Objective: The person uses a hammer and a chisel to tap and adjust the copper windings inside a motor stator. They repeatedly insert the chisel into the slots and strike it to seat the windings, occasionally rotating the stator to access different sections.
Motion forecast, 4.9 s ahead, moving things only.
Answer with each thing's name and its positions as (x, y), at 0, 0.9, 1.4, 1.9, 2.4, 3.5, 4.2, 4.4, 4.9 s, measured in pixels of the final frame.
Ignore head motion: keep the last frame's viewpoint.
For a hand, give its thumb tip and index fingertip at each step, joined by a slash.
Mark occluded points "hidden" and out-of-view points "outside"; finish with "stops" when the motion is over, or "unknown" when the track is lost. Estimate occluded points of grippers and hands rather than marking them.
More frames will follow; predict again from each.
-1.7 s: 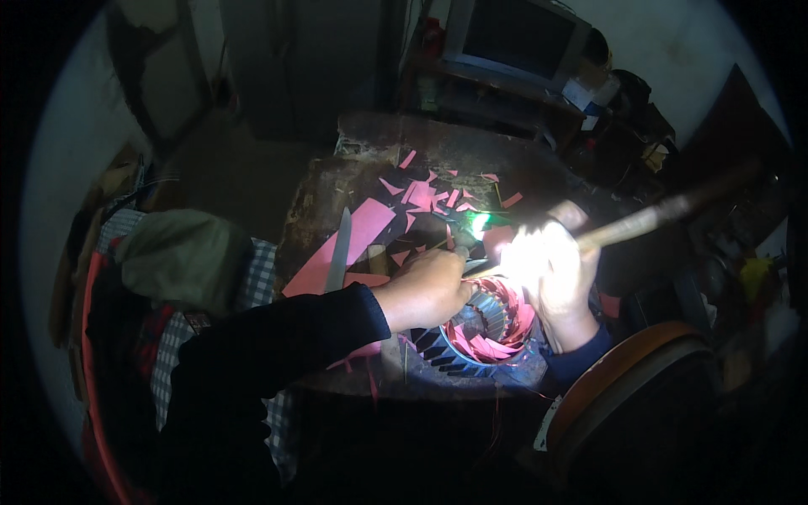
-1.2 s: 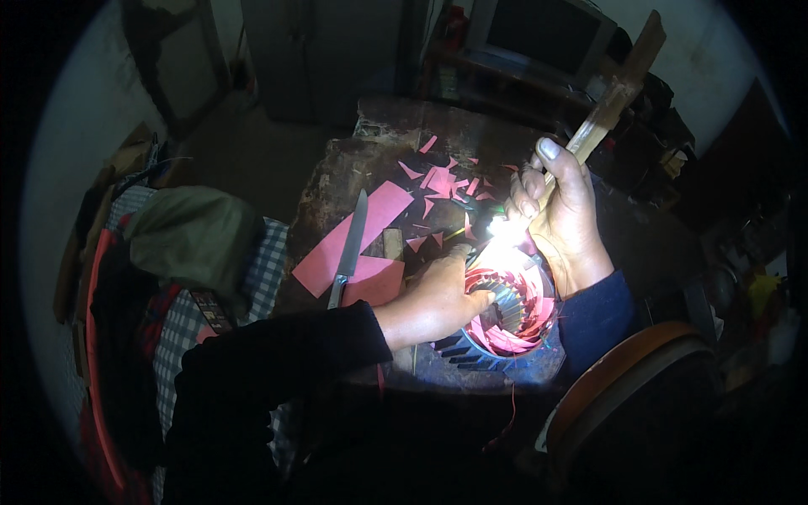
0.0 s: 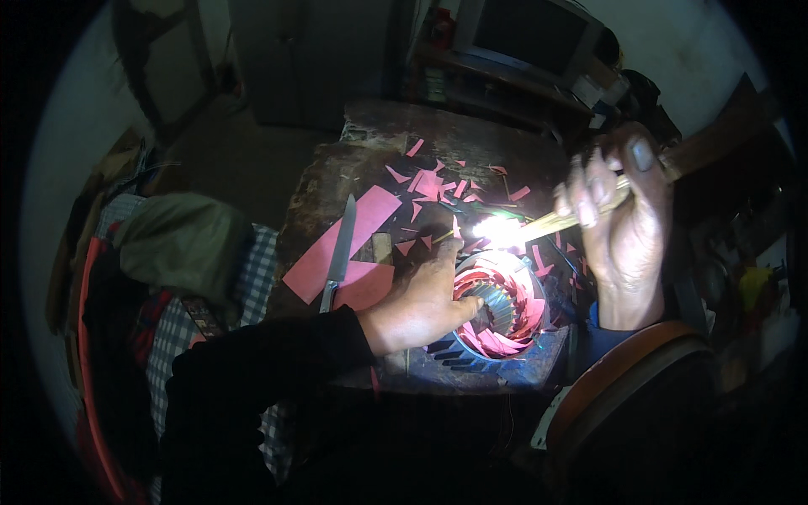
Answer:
flat tapered wooden stick (chisel): (638, 179) (617, 210) (646, 249) (680, 254) (672, 252) (647, 326) (654, 328) (624, 297) hidden
left hand: (472, 298)/(455, 246) (486, 281)/(473, 260) (486, 277)/(472, 256) (498, 290)/(502, 250) (504, 290)/(495, 261) (503, 292)/(495, 254) (488, 274)/(488, 266) (491, 273)/(492, 264) (497, 267)/(507, 257)
right hand: (628, 151)/(605, 171) (537, 212)/(548, 233) (571, 218)/(572, 235) (687, 236)/(653, 244) (650, 230)/(625, 235) (617, 296)/(598, 290) (624, 327)/(613, 327) (593, 331)/(585, 325) (558, 296)/(565, 276)

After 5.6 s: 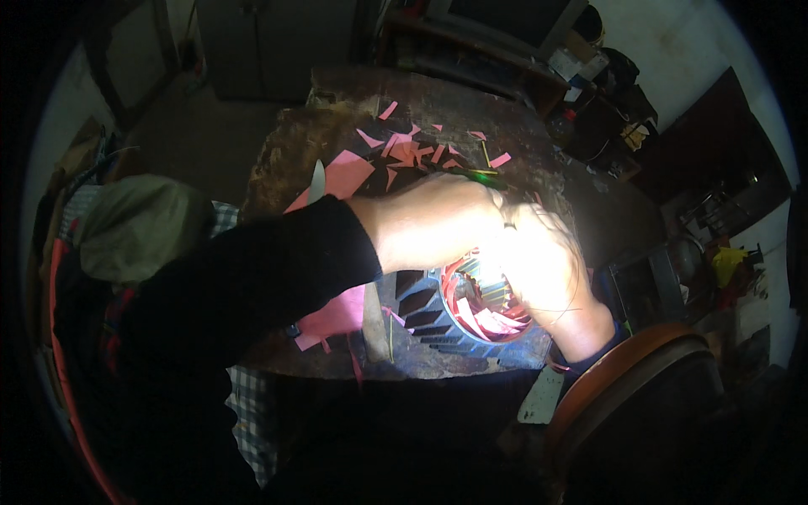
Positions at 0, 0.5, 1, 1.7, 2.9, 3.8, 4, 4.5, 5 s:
flat tapered wooden stick (chisel): hidden hidden hidden hidden hidden (572, 332) (572, 332) (572, 332) (546, 317)
blue motor stator with copper windings: (480, 297) (479, 293) (476, 293) (476, 297) (473, 291) (463, 288) (466, 288) (474, 280) (477, 288)
left hand: (475, 240)/(488, 235) (464, 245)/(467, 236) (464, 241)/(466, 231) (454, 250)/(448, 241) (439, 294)/(444, 286) (426, 129)/(401, 82) (429, 287)/(407, 226) (453, 163)/(480, 190) (432, 259)/(441, 201)
right hand: (501, 245)/(503, 231) (504, 250)/(500, 236) (491, 249)/(490, 239) (482, 249)/(483, 242) (552, 255)/(553, 241) (554, 289)/(537, 289) (549, 292)/(528, 294) (464, 426)/(479, 366) (530, 343)/(543, 312)

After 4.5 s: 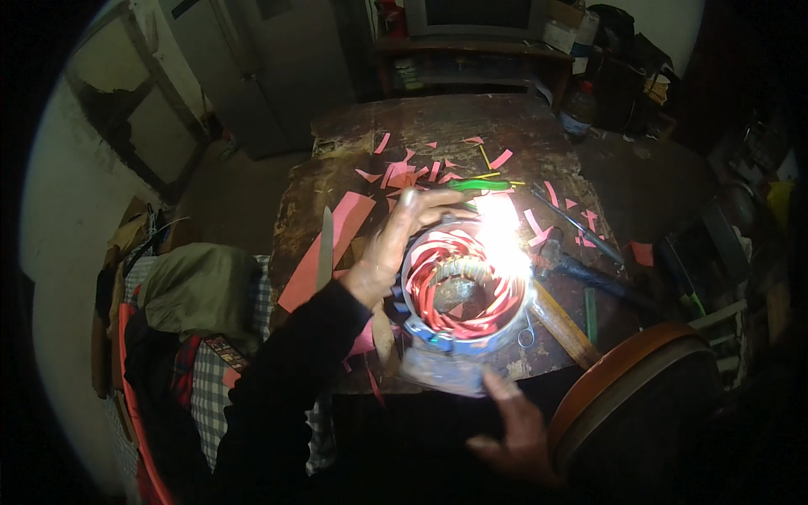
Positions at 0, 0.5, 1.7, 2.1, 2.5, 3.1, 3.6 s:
flat tapered wooden stick (chisel): (566, 328) (553, 316) (616, 200) (540, 152) (508, 111) (511, 117) (512, 107)
blue motor stator with copper windings: (463, 290) (462, 298) (459, 289) (466, 292) (471, 296) (475, 297) (479, 299)
left hand: (403, 186)/(461, 199) (404, 278)/(416, 221) (514, 359)/(505, 313) (533, 350)/(515, 311) (524, 367)/(516, 324) (462, 267)/(442, 207) (463, 250)/(454, 240)
right hand: (466, 436)/(484, 375) (562, 343)/(570, 308) (694, 148)/(659, 127) (561, 138)/(533, 138) (508, 93)/(487, 118) (479, 127)/(474, 154) (452, 206)/(459, 214)

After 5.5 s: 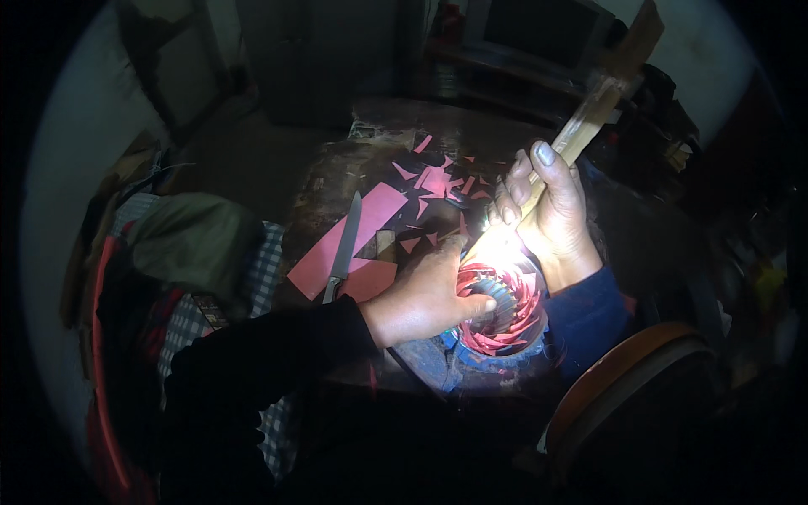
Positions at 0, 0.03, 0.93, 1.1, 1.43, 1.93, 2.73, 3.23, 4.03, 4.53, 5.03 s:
flat tapered wooden stick (chisel): (571, 139) (571, 138) (587, 180) (600, 173) (634, 177) (622, 166) (646, 224) (560, 292) (558, 365) stops
left hand: (484, 301)/(466, 245) (482, 298)/(465, 246) (474, 291)/(468, 243) (482, 296)/(463, 229) (485, 291)/(476, 230) (486, 273)/(478, 245) (497, 270)/(485, 241) (501, 264)/(485, 252) (510, 260)/(513, 254) (509, 265)/(510, 258) (506, 261)/(505, 256)
right hand: (537, 144)/(512, 164) (530, 142)/(508, 161) (504, 208)/(524, 199) (570, 156)/(574, 157) (600, 151)/(596, 166) (574, 148)/(580, 168) (567, 213)/(574, 217) (556, 290)/(563, 280) (518, 280)/(520, 263) (527, 280)/(527, 267) (524, 276)/(521, 262)

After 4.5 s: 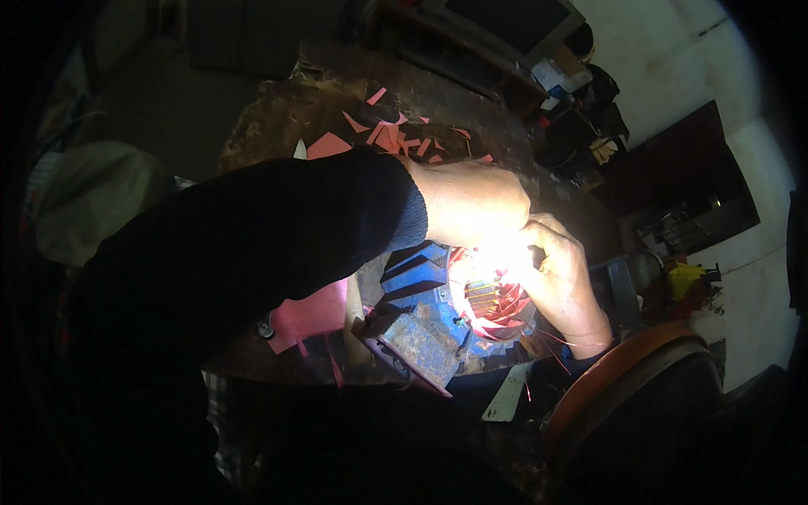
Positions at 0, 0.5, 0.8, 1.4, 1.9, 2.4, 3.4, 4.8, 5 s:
left hand: (489, 240)/(487, 233) (488, 236)/(483, 230) (470, 233)/(471, 228) (463, 239)/(470, 228) (450, 241)/(456, 234) (448, 240)/(446, 233) (492, 249)/(498, 239) (505, 266)/(502, 256) (509, 269)/(502, 268)
right hand: (511, 258)/(511, 244) (506, 253)/(505, 238) (503, 246)/(506, 231) (493, 247)/(492, 231) (479, 246)/(481, 244) (522, 242)/(523, 227) (516, 258)/(516, 248) (524, 277)/(529, 273) (521, 277)/(524, 268)

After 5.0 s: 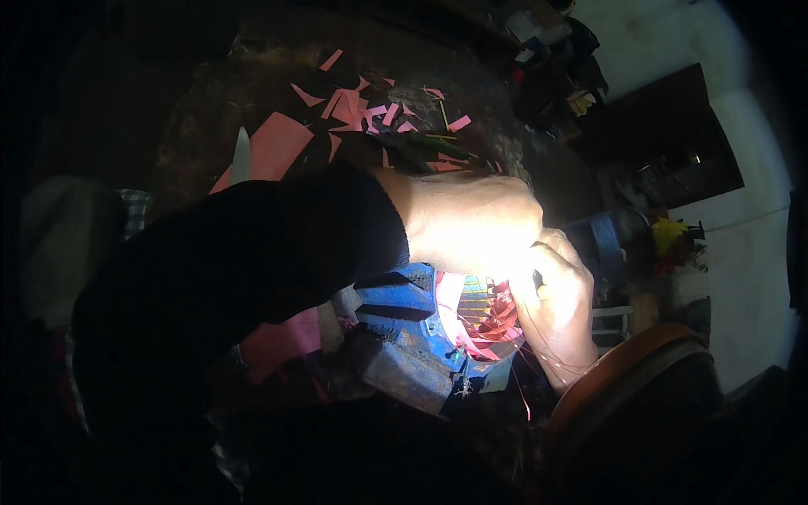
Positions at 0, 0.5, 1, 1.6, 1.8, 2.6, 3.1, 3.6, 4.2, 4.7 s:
blue motor stator with copper windings: (460, 312) (460, 318) (465, 311) (495, 307) (488, 298) (494, 302) (494, 302) (460, 280) (473, 302) (442, 306)
left hand: (502, 262)/(493, 259) (502, 277)/(486, 266) (502, 275)/(489, 258) (432, 342)/(526, 268) (443, 377)/(535, 292) (541, 287)/(529, 281) unknown
right hand: (515, 269)/(518, 258) (522, 282)/(525, 266) (560, 280)/(560, 264) (531, 310)/(528, 300) (519, 316)/(515, 307) (494, 345)/(488, 335) (501, 325)/(492, 316) (523, 201)/(471, 193) (535, 254)/(491, 226) (493, 356)/(466, 299)

